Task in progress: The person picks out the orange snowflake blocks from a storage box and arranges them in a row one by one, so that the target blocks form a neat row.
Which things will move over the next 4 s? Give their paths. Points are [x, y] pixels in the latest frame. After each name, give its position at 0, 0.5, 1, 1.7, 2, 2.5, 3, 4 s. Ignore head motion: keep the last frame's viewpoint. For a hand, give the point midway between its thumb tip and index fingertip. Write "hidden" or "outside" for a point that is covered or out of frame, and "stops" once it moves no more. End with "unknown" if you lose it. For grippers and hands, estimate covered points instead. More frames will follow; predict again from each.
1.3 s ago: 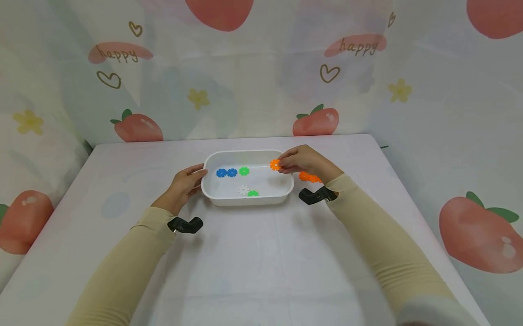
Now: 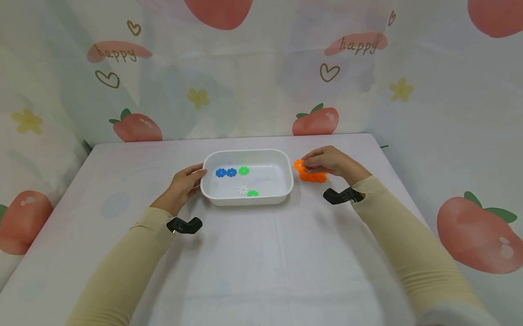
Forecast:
orange snowflake block: [300, 166] [307, 167] [315, 169] [330, 173] [333, 176] stops
right hand: [311, 162] [319, 164] [327, 166] [343, 172] stops

